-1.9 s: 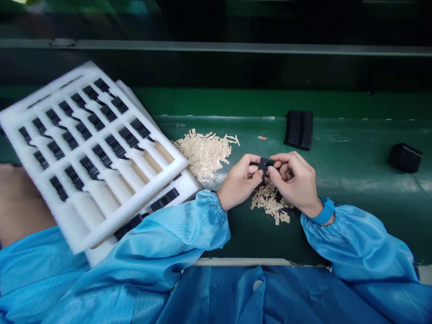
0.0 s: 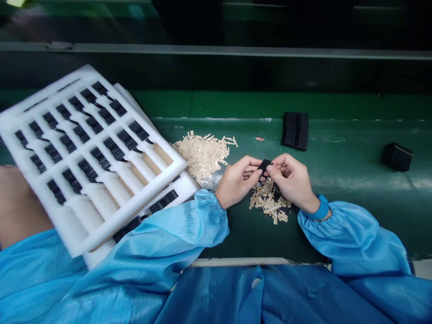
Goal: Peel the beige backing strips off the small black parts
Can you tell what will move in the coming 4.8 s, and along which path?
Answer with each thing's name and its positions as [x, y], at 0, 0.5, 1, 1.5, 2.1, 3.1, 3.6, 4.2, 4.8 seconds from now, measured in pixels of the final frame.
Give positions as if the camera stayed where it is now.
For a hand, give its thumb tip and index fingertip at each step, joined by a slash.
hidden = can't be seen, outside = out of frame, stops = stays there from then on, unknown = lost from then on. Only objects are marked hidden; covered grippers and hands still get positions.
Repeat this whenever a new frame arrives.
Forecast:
right hand: [266, 167]/[272, 170] [270, 170]/[271, 169] [270, 170]/[272, 169] [272, 167]/[276, 167] [274, 165]/[276, 168] [267, 167]/[274, 169] [272, 164]/[277, 166] [275, 164]/[278, 165] [274, 161]/[278, 164]

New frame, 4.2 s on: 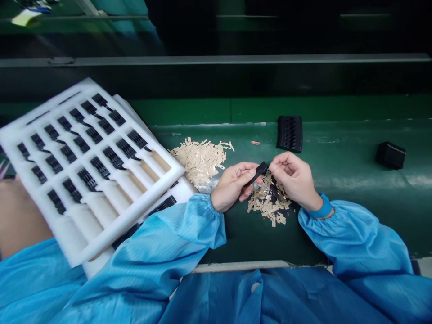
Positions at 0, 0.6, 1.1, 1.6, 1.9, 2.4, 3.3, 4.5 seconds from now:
flat black plastic plate: [258, 174] [260, 173] [261, 169] [262, 178] [263, 175] [260, 171] [262, 172] [270, 111]
left hand: [260, 169]/[260, 168] [261, 171]/[262, 169] [259, 169]/[260, 168] [263, 177]/[260, 178] [262, 173]/[261, 174] [257, 171]/[260, 168] [258, 171]/[258, 171] [246, 160]/[251, 164]
right hand: [270, 166]/[274, 167] [269, 164]/[274, 166] [272, 160]/[270, 158] [274, 166]/[261, 172] [273, 164]/[260, 169] [270, 165]/[265, 170] [269, 164]/[269, 172] [293, 149]/[295, 147]

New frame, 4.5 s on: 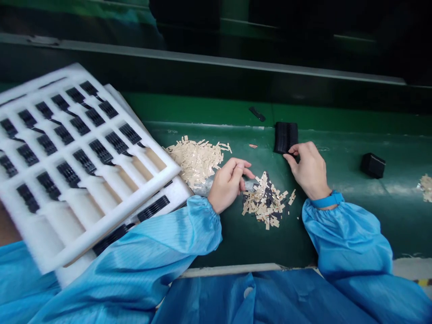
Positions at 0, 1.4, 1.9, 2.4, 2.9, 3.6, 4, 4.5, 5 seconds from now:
flat black plastic plate: hidden [246, 173] [243, 171] [245, 174] [229, 161] [242, 172] [244, 176] [221, 158] [231, 163]
small black adhesive part with beige backing: hidden [267, 178] [259, 177] [255, 175] [258, 171] [257, 174] [254, 176] [234, 152] [241, 162]
left hand: [243, 163]/[248, 167] [258, 178]/[255, 174] [255, 173]/[250, 177] [253, 176]/[252, 175] [235, 165]/[236, 168] [252, 176]/[248, 177] [253, 179]/[252, 179] [231, 153]/[227, 155] [241, 164]/[238, 165]
right hand: [287, 155]/[290, 152] [267, 183]/[271, 182] [268, 180]/[264, 178] [255, 179]/[254, 181] [262, 175]/[260, 179] [263, 176]/[261, 175] [259, 179]/[256, 181] [258, 174]/[255, 176] [268, 167]/[262, 165]

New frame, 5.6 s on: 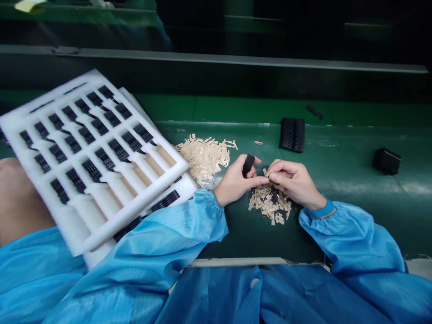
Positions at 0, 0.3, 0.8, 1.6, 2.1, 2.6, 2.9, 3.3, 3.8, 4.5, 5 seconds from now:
flat black plastic plate: [248, 165] [247, 166] [247, 167] [253, 165] [260, 171] [260, 170] [260, 170] [261, 170] [259, 168] [260, 170] [262, 172]
small black adhesive part with beige backing: [269, 181] [265, 166] [264, 164] [276, 165] [270, 172] [269, 172] [269, 171] [268, 172] [268, 168] hidden hidden
left hand: [269, 178]/[259, 163] [261, 168]/[254, 169] [260, 169]/[254, 171] [257, 173]/[258, 163] [259, 181]/[267, 173] [258, 182]/[267, 173] [258, 182]/[267, 174] [259, 183]/[268, 172] [260, 177]/[263, 169] [263, 178]/[258, 174] [266, 181]/[259, 177]
right hand: [269, 174]/[268, 176] [271, 166]/[268, 169] [271, 166]/[267, 164] [269, 168]/[273, 168] [263, 173]/[268, 176] [263, 174]/[267, 177] [263, 174]/[267, 176] [262, 175]/[267, 177] [271, 170]/[276, 158] [267, 173]/[268, 174] [267, 175]/[271, 176]

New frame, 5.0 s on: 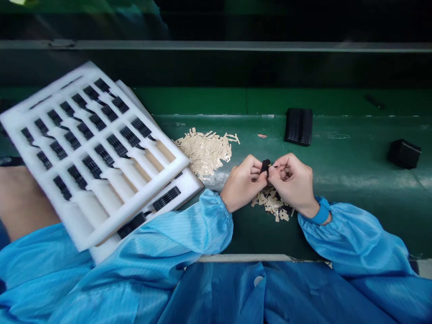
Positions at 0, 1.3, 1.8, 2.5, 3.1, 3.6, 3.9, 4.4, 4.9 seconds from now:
flat black plastic plate: [265, 167] [267, 166] [269, 170] [270, 169] [273, 168] [271, 178] [273, 178] [265, 168] [266, 153]
left hand: [269, 177]/[262, 172] [269, 172]/[266, 170] [271, 170]/[267, 174] [269, 166]/[261, 171] [270, 169]/[261, 171] [273, 173]/[265, 176] [274, 174]/[266, 177] [267, 166]/[262, 168] [245, 146]/[252, 156]
right hand: [271, 170]/[275, 172] [269, 166]/[275, 167] [272, 168]/[273, 164] [277, 161]/[280, 161] [275, 160]/[279, 163] [277, 166]/[268, 171] [280, 163]/[268, 172] [273, 160]/[272, 166] [277, 157]/[278, 155]

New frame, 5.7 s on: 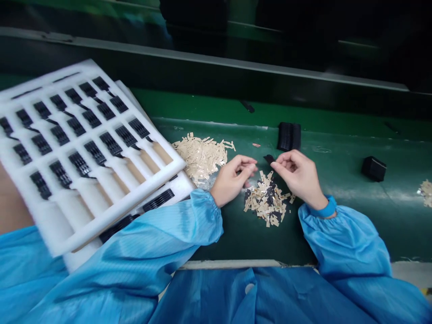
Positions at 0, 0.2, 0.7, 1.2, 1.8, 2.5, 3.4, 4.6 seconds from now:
flat black plastic plate: [270, 160] [252, 171] [244, 167] [252, 172] [245, 166] [231, 156] [249, 173] [249, 170]
left hand: [255, 166]/[254, 167] [256, 166]/[250, 169] [249, 159]/[245, 164] [260, 178]/[253, 179] [255, 169]/[245, 174] [237, 161]/[233, 167] [256, 177]/[251, 180] [255, 172]/[250, 168]
right hand: [272, 164]/[276, 166] [262, 174]/[263, 175] [264, 179]/[268, 177] [263, 175]/[262, 169] [259, 178]/[259, 180] [266, 173]/[266, 178] [261, 177]/[260, 179] [265, 169]/[262, 181]

